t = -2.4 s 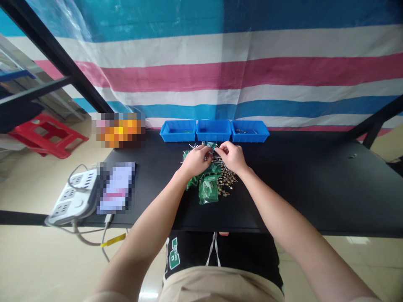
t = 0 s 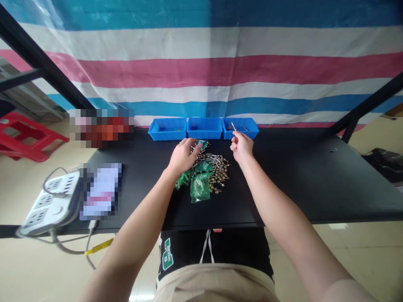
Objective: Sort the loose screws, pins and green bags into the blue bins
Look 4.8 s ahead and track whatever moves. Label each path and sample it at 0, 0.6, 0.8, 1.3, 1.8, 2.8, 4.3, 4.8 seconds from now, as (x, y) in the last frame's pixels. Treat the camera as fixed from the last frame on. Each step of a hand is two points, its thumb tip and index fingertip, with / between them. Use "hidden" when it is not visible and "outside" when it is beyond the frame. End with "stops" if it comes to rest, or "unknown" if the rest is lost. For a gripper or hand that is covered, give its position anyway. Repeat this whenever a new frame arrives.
left hand: (201, 145)/(199, 143) (201, 147)/(200, 144) (201, 148)/(200, 144) (201, 154)/(200, 151) (202, 157)/(202, 152) (205, 157)/(207, 151) (202, 149)/(197, 138) (199, 148)/(197, 140)
right hand: (233, 131)/(234, 134) (235, 130)/(236, 132) (228, 132)/(227, 135) (205, 157)/(206, 147) (206, 157)/(207, 157) (204, 151)/(205, 149) (204, 151)/(201, 143) (207, 148)/(210, 131)

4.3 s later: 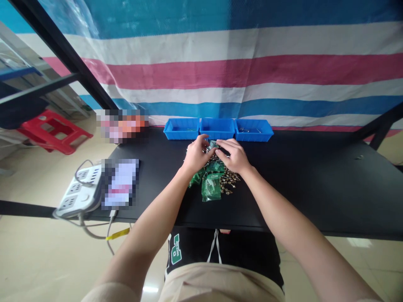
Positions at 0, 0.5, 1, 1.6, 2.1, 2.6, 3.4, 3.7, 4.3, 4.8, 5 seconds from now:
left hand: (214, 149)/(209, 137) (211, 148)/(210, 140) (212, 149)/(210, 142) (211, 153)/(210, 147) (211, 154)/(210, 148) (210, 155)/(211, 151) (213, 154)/(217, 145) (212, 150)/(216, 150) (212, 147)/(209, 150) (214, 148)/(214, 142) (215, 150)/(212, 141)
right hand: (217, 151)/(213, 143) (219, 148)/(223, 132) (219, 147)/(225, 130) (220, 146)/(223, 137) (217, 154)/(216, 152) (216, 157)/(215, 157) (216, 152)/(214, 150) (216, 150)/(217, 148) (217, 148)/(216, 149) (216, 151)/(212, 143) (218, 149)/(213, 147)

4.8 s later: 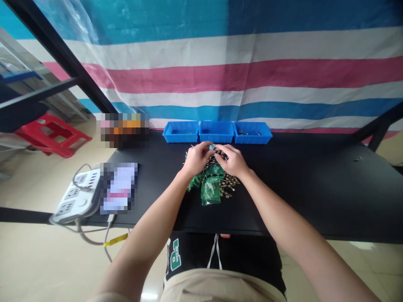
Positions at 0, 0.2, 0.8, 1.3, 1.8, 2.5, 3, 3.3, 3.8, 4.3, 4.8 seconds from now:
silver metal pin: (212, 149) (214, 150) (226, 137) (249, 131) hidden hidden hidden hidden hidden hidden hidden
small green plastic bag: (212, 147) (212, 147) (212, 147) (212, 147) (212, 147) (212, 147) (212, 147) (214, 150) (218, 148) (218, 155) (211, 143)
left hand: (214, 151)/(213, 145) (214, 153)/(211, 144) (211, 145)/(209, 143) (210, 148)/(210, 145) (207, 155)/(207, 150) (210, 157)/(212, 153) (211, 159)/(214, 150) (210, 158)/(214, 151) (216, 158)/(215, 157) (213, 160)/(215, 155) (205, 143)/(200, 139)
right hand: (216, 154)/(212, 146) (217, 152)/(212, 150) (227, 142)/(227, 146) (246, 132)/(245, 135) (222, 150)/(220, 143) (217, 158)/(213, 153) (216, 159)/(212, 150) (216, 159)/(212, 152) (226, 151)/(216, 147) (219, 156)/(213, 154) (220, 147)/(220, 141)

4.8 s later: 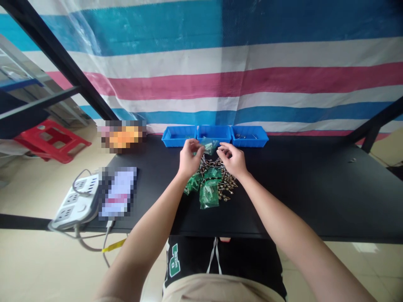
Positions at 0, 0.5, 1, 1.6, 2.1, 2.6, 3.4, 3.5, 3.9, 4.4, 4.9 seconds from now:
small green plastic bag: (208, 147) (178, 131) (186, 135) stops
small green plastic bag: hidden (195, 161) (195, 161) (195, 161) (195, 161) (195, 162) (196, 158) (196, 157) (206, 154) (210, 151) (208, 149)
left hand: (203, 147)/(198, 143) (173, 130)/(175, 127) (186, 136)/(182, 137) (188, 135)/(188, 134) (195, 153)/(194, 152) (201, 158)/(189, 155) unknown
right hand: (218, 150)/(218, 145) (221, 150)/(220, 151) (220, 151)/(218, 152) (218, 154)/(216, 155) (217, 157)/(215, 157) (216, 158)/(215, 159) (216, 158)/(214, 156) (216, 157)/(214, 156) (212, 159)/(211, 152) (215, 155)/(219, 162) (215, 155)/(216, 160)

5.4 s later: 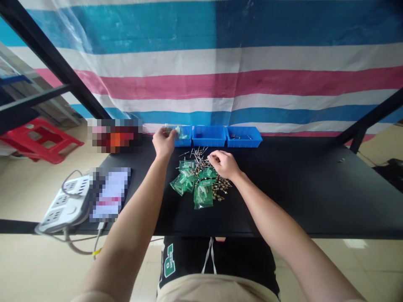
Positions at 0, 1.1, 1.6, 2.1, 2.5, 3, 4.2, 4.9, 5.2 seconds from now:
small green plastic bag: (174, 132) (179, 134) (180, 134) stops
left hand: (176, 132)/(173, 131) (180, 136)/(175, 136) (177, 136)/(172, 134) (180, 136)/(176, 137) (192, 136)/(191, 133) (198, 154)/(202, 154) (199, 161)/(203, 162) (199, 157)/(202, 158) (205, 157)/(208, 154)
right hand: (208, 157)/(209, 161) (207, 160)/(209, 163) (207, 160)/(209, 163) (207, 160)/(208, 163) (208, 161)/(208, 162) (205, 166)/(206, 161) (208, 163)/(207, 161) (207, 161)/(206, 159) (210, 157)/(207, 160)

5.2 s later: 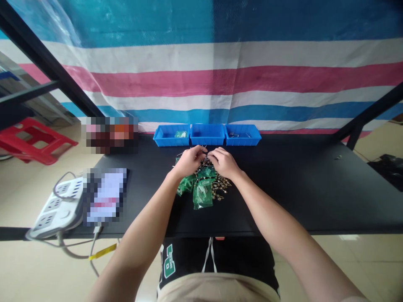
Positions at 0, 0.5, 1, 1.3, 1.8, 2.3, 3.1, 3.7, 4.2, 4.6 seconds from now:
silver metal pin: (205, 153) (205, 152) (207, 152) (209, 153) (210, 152) (222, 137) (234, 134) hidden hidden hidden
left hand: (204, 155)/(207, 153) (208, 154)/(207, 149) (209, 151)/(205, 154) (210, 151)/(204, 155) (207, 148)/(204, 152) (199, 145)/(197, 147) (197, 147)/(195, 146) (195, 150)/(194, 147) (197, 157)/(195, 156) (196, 157)/(195, 159)
right hand: (208, 156)/(206, 159) (209, 155)/(209, 156) (210, 155)/(209, 158) (210, 155)/(212, 160) (212, 154)/(211, 158) (223, 141)/(222, 145) (233, 137)/(232, 139) (227, 140)/(225, 145) (209, 159)/(207, 157) (209, 159)/(206, 157)

